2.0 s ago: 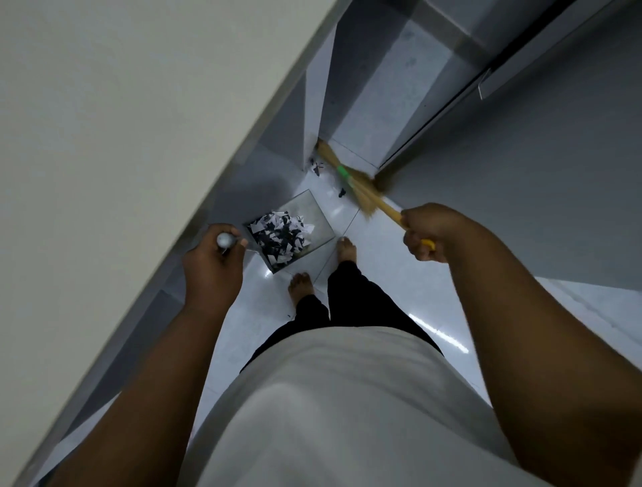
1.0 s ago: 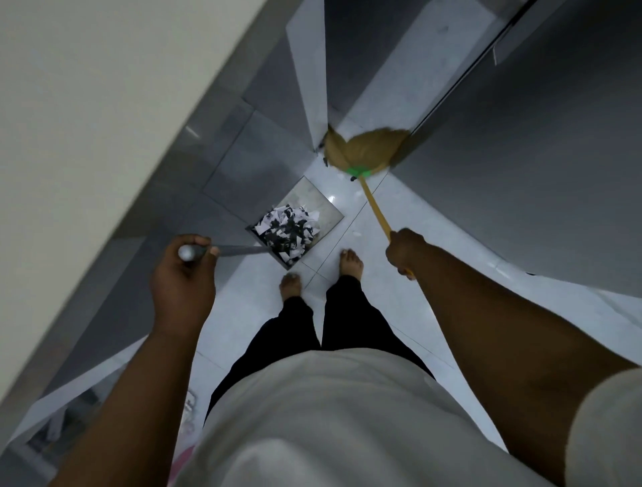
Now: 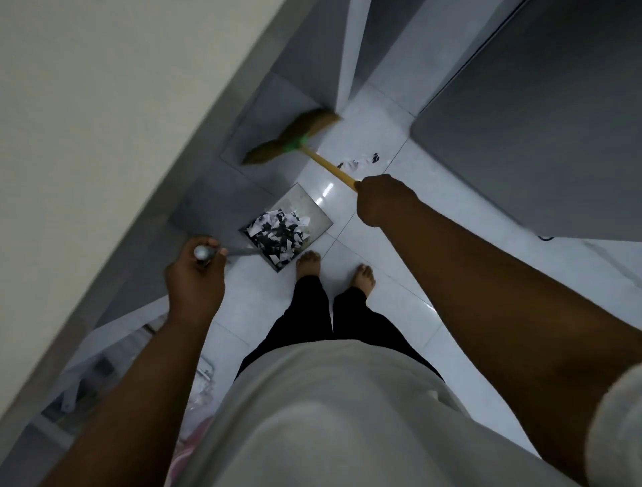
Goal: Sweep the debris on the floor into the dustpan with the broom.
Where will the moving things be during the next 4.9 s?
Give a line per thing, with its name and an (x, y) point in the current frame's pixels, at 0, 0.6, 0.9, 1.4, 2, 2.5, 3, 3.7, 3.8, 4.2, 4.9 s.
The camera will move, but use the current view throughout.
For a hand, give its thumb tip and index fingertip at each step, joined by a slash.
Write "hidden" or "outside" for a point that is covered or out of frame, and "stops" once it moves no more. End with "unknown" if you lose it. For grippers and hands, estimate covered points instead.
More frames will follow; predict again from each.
straw broom with yellow handle: (307, 152) (393, 218) (407, 189) (430, 199) (490, 210) (426, 220) (446, 226) (424, 176) (422, 178) (376, 219) (325, 198)
gray long-handled dustpan: (286, 228) (313, 257) (334, 250) (362, 244) (370, 225) (364, 214) (352, 220) (327, 220) (322, 220) (307, 222) (279, 227)
pile of black and white paper scraps: (277, 234) (304, 263) (326, 256) (354, 249) (361, 228) (356, 217) (346, 222) (321, 224) (316, 225) (302, 226) (274, 231)
left hand: (222, 252)/(217, 249) (248, 276)/(245, 272) (271, 266)/(266, 264) (296, 254)/(294, 249) (314, 214)/(320, 208) (321, 186)/(330, 181) (299, 192)/(308, 187) (261, 201)/(264, 195) (257, 204)/(261, 203) (245, 215)/(248, 208) (216, 225)/(217, 220)
right hand: (370, 206)/(366, 197) (450, 284)/(442, 265) (476, 263)/(468, 242) (469, 267)/(466, 254) (514, 302)/(527, 279) (484, 318)/(478, 288) (506, 329)/(502, 296) (501, 272)/(494, 243) (475, 258)/(473, 233) (500, 307)/(481, 278) (408, 242)/(395, 231)

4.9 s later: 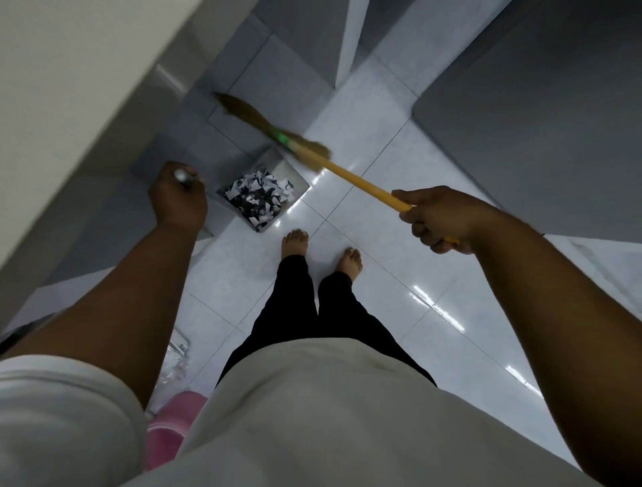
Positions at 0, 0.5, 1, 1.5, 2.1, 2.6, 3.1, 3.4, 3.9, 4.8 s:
straw broom with yellow handle: (316, 159) (305, 134) (285, 161) (271, 189) (275, 143) (227, 195) (250, 245) (267, 234) (286, 263) (474, 151)
gray long-handled dustpan: (264, 192) (252, 196) (239, 207) (232, 230) (240, 252) (228, 298) (215, 317) (215, 327) (221, 321) (371, 190)
pile of black and white paper scraps: (258, 196) (249, 203) (234, 213) (226, 237) (235, 260) (227, 307) (215, 326) (213, 336) (218, 330) (363, 196)
left hand: (192, 183)/(194, 177) (168, 197)/(168, 192) (161, 219)/(158, 214) (157, 256)/(156, 249) (164, 289)/(157, 286) (175, 354)/(173, 355) (167, 370)/(165, 370) (171, 384)/(167, 382) (175, 367)/(168, 365) (299, 192)/(297, 186)
right hand: (402, 215)/(390, 202) (396, 203)/(383, 177) (425, 233)/(404, 201) (367, 239)/(349, 219) (379, 194)/(363, 165) (304, 221)/(296, 202) (389, 261)/(364, 244) (344, 268)/(331, 245) (418, 296)/(393, 277) (538, 261)/(529, 231)

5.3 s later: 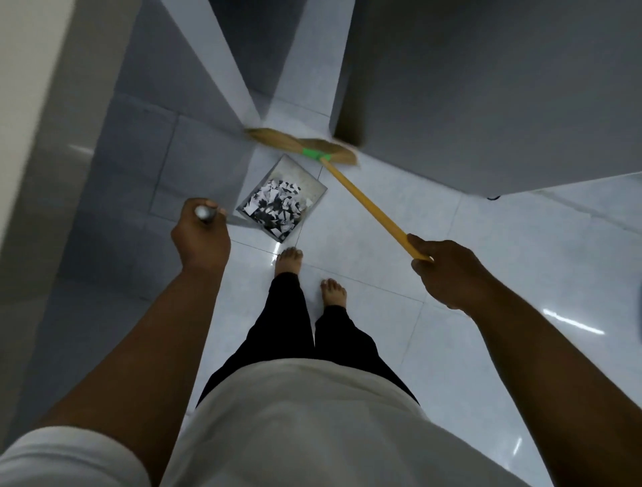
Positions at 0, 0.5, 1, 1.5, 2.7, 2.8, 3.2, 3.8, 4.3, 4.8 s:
straw broom with yellow handle: (335, 172) (470, 246) (491, 244) (357, 175) (283, 183) (288, 206) (262, 255) (184, 365) (289, 381) (293, 368)
gray long-handled dustpan: (281, 199) (335, 206) (338, 201) (276, 196) (217, 244) (217, 254) (214, 323) (242, 445) outside (285, 482)
pile of black and white paper scraps: (275, 206) (326, 208) (330, 204) (267, 200) (211, 253) (212, 262) (211, 333) (243, 454) outside outside
left hand: (220, 215)/(215, 209) (273, 186)/(272, 181) (278, 178)/(278, 172) (209, 195)/(207, 186) (153, 273)/(149, 269) (151, 288)/(145, 285) (158, 387)/(149, 386) outside outside outside
right hand: (415, 256)/(407, 231) (491, 349)/(489, 331) (470, 289)/(470, 283) (349, 223)/(347, 223) (322, 237)/(323, 232) (340, 256)/(334, 243) (358, 284)/(339, 259) (259, 346)/(260, 337) (375, 372)/(359, 354) (376, 374)/(378, 367)

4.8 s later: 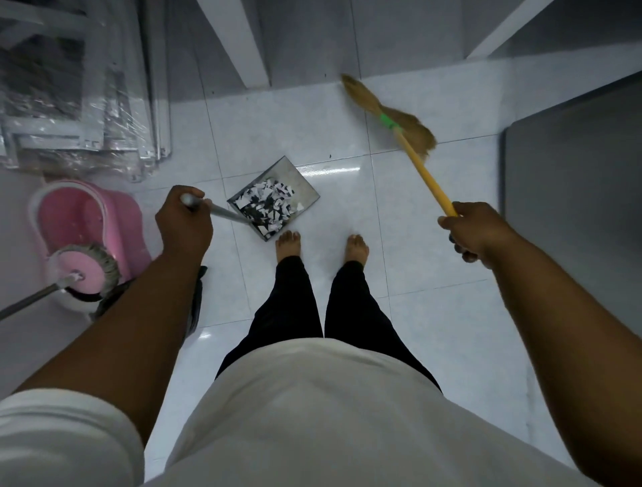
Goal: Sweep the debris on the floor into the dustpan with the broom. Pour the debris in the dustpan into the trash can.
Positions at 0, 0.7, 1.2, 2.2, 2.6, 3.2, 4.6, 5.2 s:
straw broom with yellow handle: (402, 141) (312, 129) (265, 169) (226, 160) (229, 153) (180, 224) (219, 406) outside
gray long-handled dustpan: (273, 199) (263, 194) (237, 202) (196, 214) (182, 226) (184, 257) (234, 389) outside
pile of black and white paper scraps: (266, 204) (255, 198) (230, 207) (191, 221) (177, 233) (179, 264) (236, 399) outside
left hand: (203, 202)/(204, 197) (192, 188)/(191, 180) (169, 209)/(172, 202) (109, 245)/(107, 236) (102, 259)/(95, 252) (121, 294)/(122, 292) (217, 439)/(213, 437) outside
right hand: (443, 219)/(444, 221) (445, 228)/(429, 206) (404, 253)/(383, 236) (369, 229)/(348, 213) (351, 226)/(339, 213) (315, 254)/(299, 251) (339, 394)/(307, 388) outside

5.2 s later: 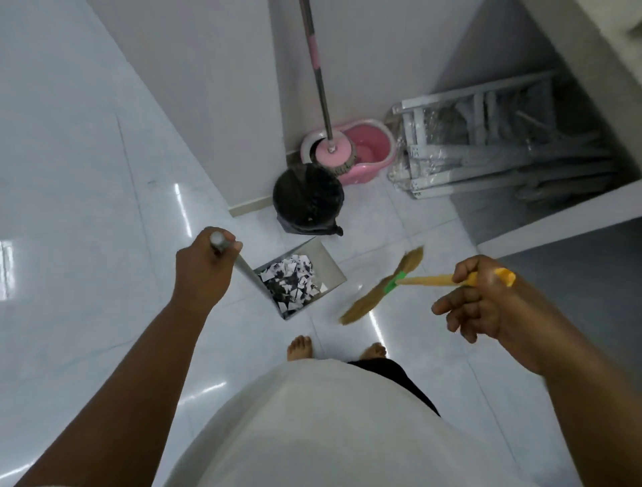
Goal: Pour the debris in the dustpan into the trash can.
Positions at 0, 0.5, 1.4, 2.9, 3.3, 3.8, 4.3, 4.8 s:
straw broom with yellow handle: (409, 281) (414, 294) (421, 200) (428, 159) (435, 165) (436, 171) (437, 173) (439, 179)
gray long-handled dustpan: (297, 278) (303, 224) (334, 170) (361, 152) (361, 162) (342, 167) (342, 164) (340, 160)
pile of black and white paper scraps: (290, 281) (289, 227) (294, 179) (320, 175) (319, 180) (318, 183) (327, 196) (333, 200)
left hand: (235, 243)/(231, 243) (218, 176)/(212, 178) (348, 188)/(346, 189) (404, 203)/(397, 194) (389, 211)/(397, 212) (395, 257)/(389, 269) (395, 262)/(394, 270) (402, 277)/(392, 283)
right hand: (452, 267)/(455, 286) (477, 251)/(474, 252) (471, 187)/(465, 185) (462, 141)/(463, 141) (464, 141)/(469, 141) (471, 144)/(474, 147) (471, 146)/(473, 149) (471, 151)/(477, 152)

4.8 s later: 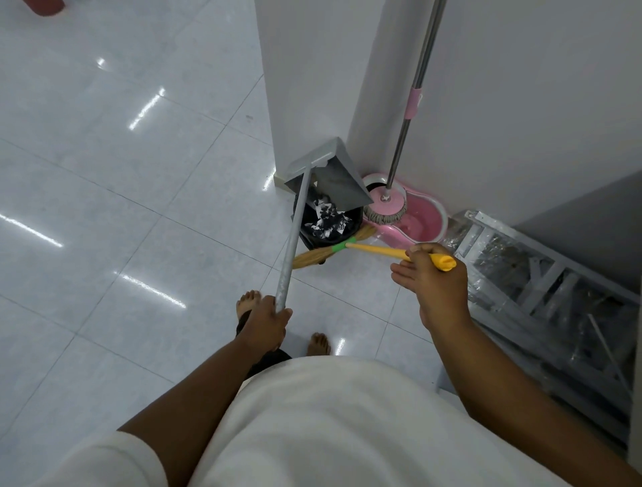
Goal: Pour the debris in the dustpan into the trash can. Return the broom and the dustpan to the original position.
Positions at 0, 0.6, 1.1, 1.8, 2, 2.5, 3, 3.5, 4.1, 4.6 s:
straw broom with yellow handle: (363, 247) (357, 245) (359, 241) (366, 240) (365, 245) (303, 263) (90, 350) outside outside outside
gray long-handled dustpan: (324, 178) (323, 176) (325, 173) (329, 169) (320, 165) (210, 231) (63, 370) outside outside outside
left hand: (287, 308)/(279, 307) (277, 314)/(268, 306) (280, 307)/(271, 303) (274, 317)/(264, 304) (274, 294)/(270, 271) (192, 144)/(178, 154) outside outside outside outside
right hand: (411, 250)/(408, 251) (409, 247)/(404, 248) (411, 240)/(406, 243) (416, 240)/(411, 243) (404, 237)/(399, 239) (329, 221)/(333, 235) (69, 286)/(130, 300) outside outside outside

